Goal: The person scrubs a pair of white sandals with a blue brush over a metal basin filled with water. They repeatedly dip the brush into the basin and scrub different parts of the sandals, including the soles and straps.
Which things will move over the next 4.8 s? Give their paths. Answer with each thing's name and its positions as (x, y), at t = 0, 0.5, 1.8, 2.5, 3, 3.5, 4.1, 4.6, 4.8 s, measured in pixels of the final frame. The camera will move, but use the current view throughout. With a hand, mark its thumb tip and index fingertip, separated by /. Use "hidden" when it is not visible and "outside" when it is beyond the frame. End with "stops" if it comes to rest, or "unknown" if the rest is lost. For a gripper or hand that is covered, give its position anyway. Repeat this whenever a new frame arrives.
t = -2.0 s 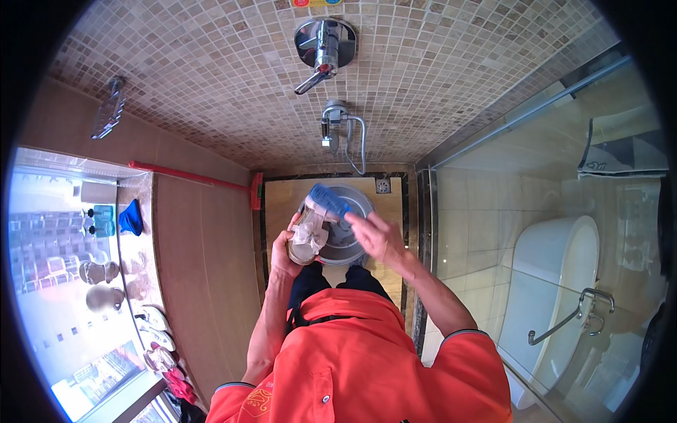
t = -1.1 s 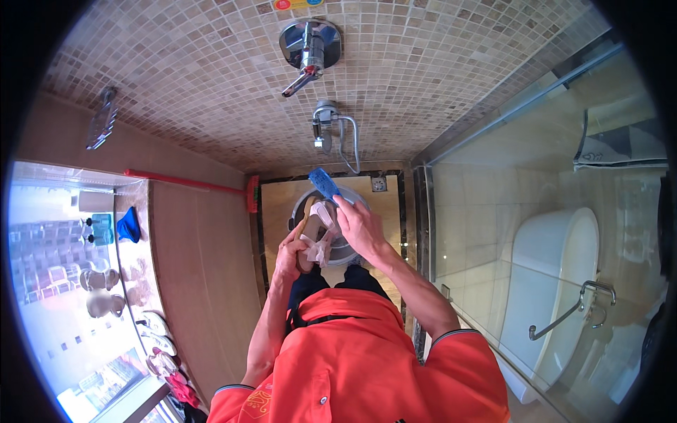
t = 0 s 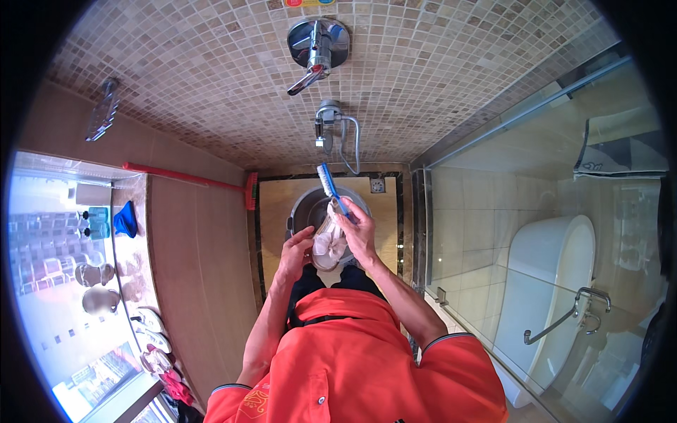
white sandal with bow: (329, 239) (333, 237) (303, 226) (306, 226) (309, 226) (306, 213) (295, 209) stops
blue scrub brush: (331, 189) (323, 203) (331, 225) (319, 227) (321, 226) (319, 216) (346, 235) (351, 228) (328, 222)
left hand: (311, 242)/(315, 229) (322, 229)/(328, 241) (312, 239)/(312, 236) (309, 236)/(310, 237) (296, 235)/(299, 232) (288, 223)/(289, 225) (279, 220)/(278, 224) (281, 217)/(287, 217) (274, 212)/(295, 211)
right hand: (336, 215)/(342, 197) (328, 230)/(332, 212) (345, 240)/(343, 231) (336, 246)/(333, 235) (341, 242)/(337, 232) (335, 237)/(332, 225) (358, 250)/(356, 240) (358, 246)/(359, 235) (342, 244)/(341, 232)

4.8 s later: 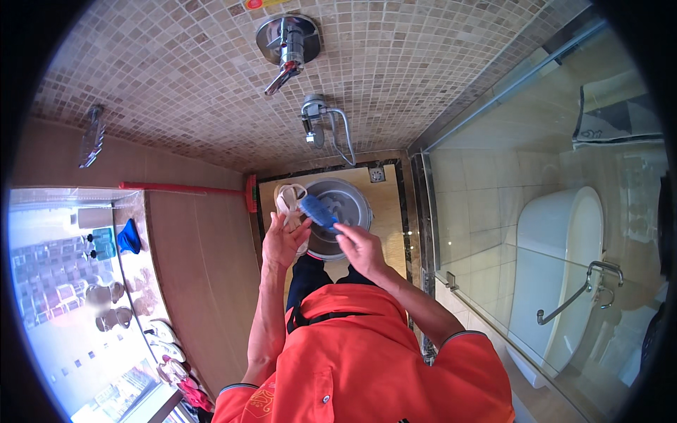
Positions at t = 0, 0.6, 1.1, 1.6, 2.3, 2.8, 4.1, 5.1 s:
white sandal with bow: (291, 209) (299, 209) (302, 210) (301, 229) (298, 220) (307, 223) (308, 226) (297, 216)
blue scrub brush: (324, 217) (302, 213) (300, 195) (302, 227) (306, 198) (307, 189) (304, 201) (340, 197)
left hand: (270, 213)/(292, 209) (274, 212)/(297, 207) (287, 213)/(301, 210) (282, 222)/(287, 226) (286, 225)/(294, 224) (293, 216)/(300, 217) (318, 240)/(319, 229) (293, 222)/(296, 214)
right hand: (340, 238)/(338, 225) (317, 231)/(313, 220) (311, 210)/(309, 198) (323, 242)/(315, 229) (315, 215)/(313, 203) (319, 209)/(315, 194) (318, 216)/(313, 203) (347, 221)/(350, 222)

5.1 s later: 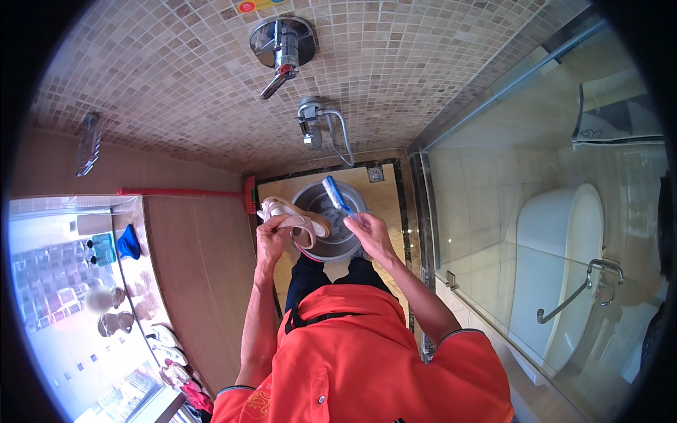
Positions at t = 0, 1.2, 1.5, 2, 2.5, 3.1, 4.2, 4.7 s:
white sandal with bow: (295, 219) (281, 206) (284, 213) (271, 221) (277, 216) (277, 213) (287, 225) (288, 218)
blue scrub brush: (338, 200) (298, 218) (303, 231) (312, 246) (325, 233) (321, 226) (356, 224) (318, 255)
left hand: (292, 226)/(294, 217) (264, 216)/(292, 208) (270, 221)/(287, 217) (276, 226)/(280, 220) (273, 221)/(278, 214) (246, 216)/(282, 201) (278, 222)/(296, 217) (270, 213)/(288, 202)
right hand: (346, 224)/(349, 224) (307, 240)/(318, 233) (315, 248)/(319, 241) (325, 257)/(329, 252) (335, 247)/(336, 243) (333, 246)/(333, 241) (367, 241)/(370, 229) (339, 272)/(330, 254)

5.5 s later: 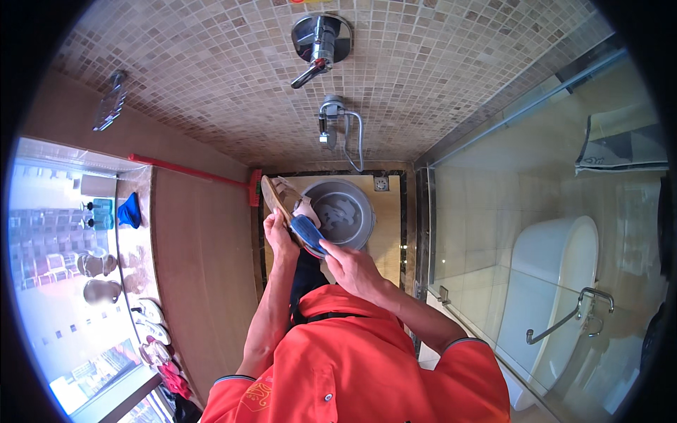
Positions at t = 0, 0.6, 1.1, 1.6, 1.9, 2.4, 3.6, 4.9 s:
white sandal with bow: (289, 214) (305, 212) (296, 212) (295, 208) (292, 205) (292, 205) (304, 223) (324, 227)
blue scrub brush: (312, 236) (307, 212) (305, 215) (299, 225) (305, 227) (320, 219) (340, 190) (323, 213)
left hand: (281, 208)/(283, 214) (298, 213)/(298, 214) (286, 213)/(294, 207) (278, 208)/(294, 199) (285, 209)/(299, 198) (289, 206)/(301, 201) (298, 223)/(302, 224) (316, 226)/(314, 217)
right hand: (328, 256)/(323, 237) (321, 235)/(320, 216) (317, 237)/(314, 220) (319, 253)/(312, 233) (325, 254)/(318, 234) (332, 245)/(331, 226) (351, 204)/(346, 192) (339, 231)/(336, 218)

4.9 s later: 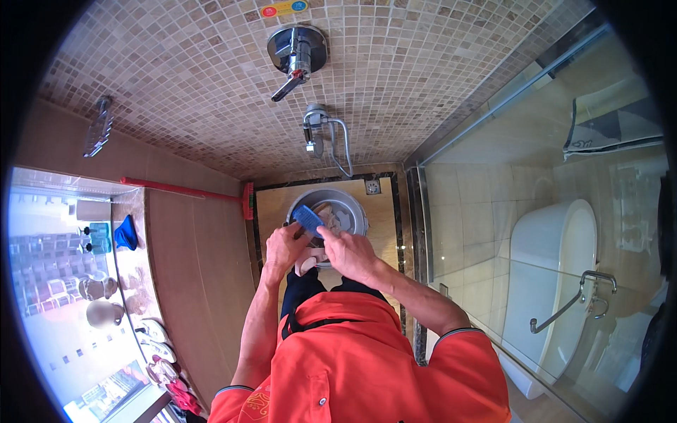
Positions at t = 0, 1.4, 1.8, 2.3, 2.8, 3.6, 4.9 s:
white sandal with bow: (315, 237) (297, 225) (297, 224) (292, 233) (294, 247) (306, 244) (314, 239)
blue scrub brush: (313, 223) (303, 232) (303, 220) (331, 228) (341, 230) (329, 226) (330, 216)
left hand: (308, 236)/(305, 227) (279, 226)/(300, 217) (286, 230)/(302, 220) (277, 242)/(297, 230) (280, 253)/(294, 247) (294, 249)/(307, 242) (299, 247)/(314, 237)
right hand: (330, 239)/(326, 227) (314, 254)/(312, 236) (315, 244)/(311, 227) (338, 235)/(339, 228) (336, 237)/(336, 236) (333, 240)/(336, 231) (334, 231)/(334, 222)

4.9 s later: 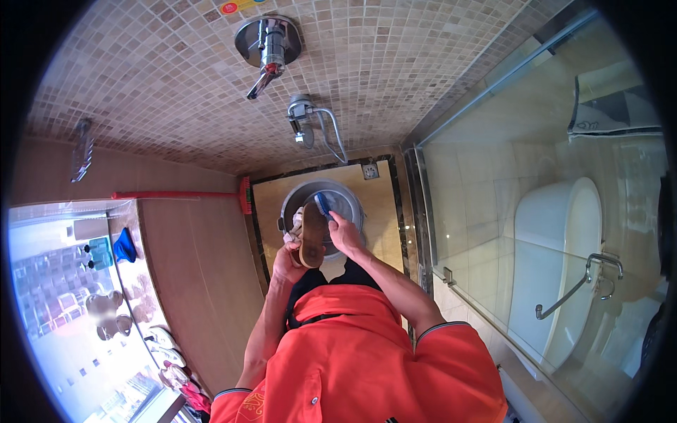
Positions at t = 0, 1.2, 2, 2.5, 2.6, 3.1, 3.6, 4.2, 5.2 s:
white sandal with bow: (310, 234) (313, 231) (310, 239) (303, 236) (304, 237) (306, 239) (309, 240) (312, 240) (292, 220)
blue scrub brush: (325, 208) (323, 230) (321, 227) (316, 239) (313, 238) (312, 227) (310, 219) (325, 212) (306, 227)
left hand: (295, 243)/(310, 231) (301, 233)/(315, 226) (299, 238)/(313, 233) (292, 239)/(307, 232) (292, 239)/(308, 232) (296, 238)/(311, 232) (297, 239)/(312, 234) (296, 242)/(311, 234) (292, 236)/(291, 217)
right hand: (329, 224)/(329, 214) (332, 241)/(330, 232) (327, 242)/(325, 232) (327, 253)/(323, 241) (325, 251)/(321, 239) (324, 243)/(320, 233) (322, 237)/(318, 226) (333, 222)/(330, 213) (318, 242)/(313, 229)

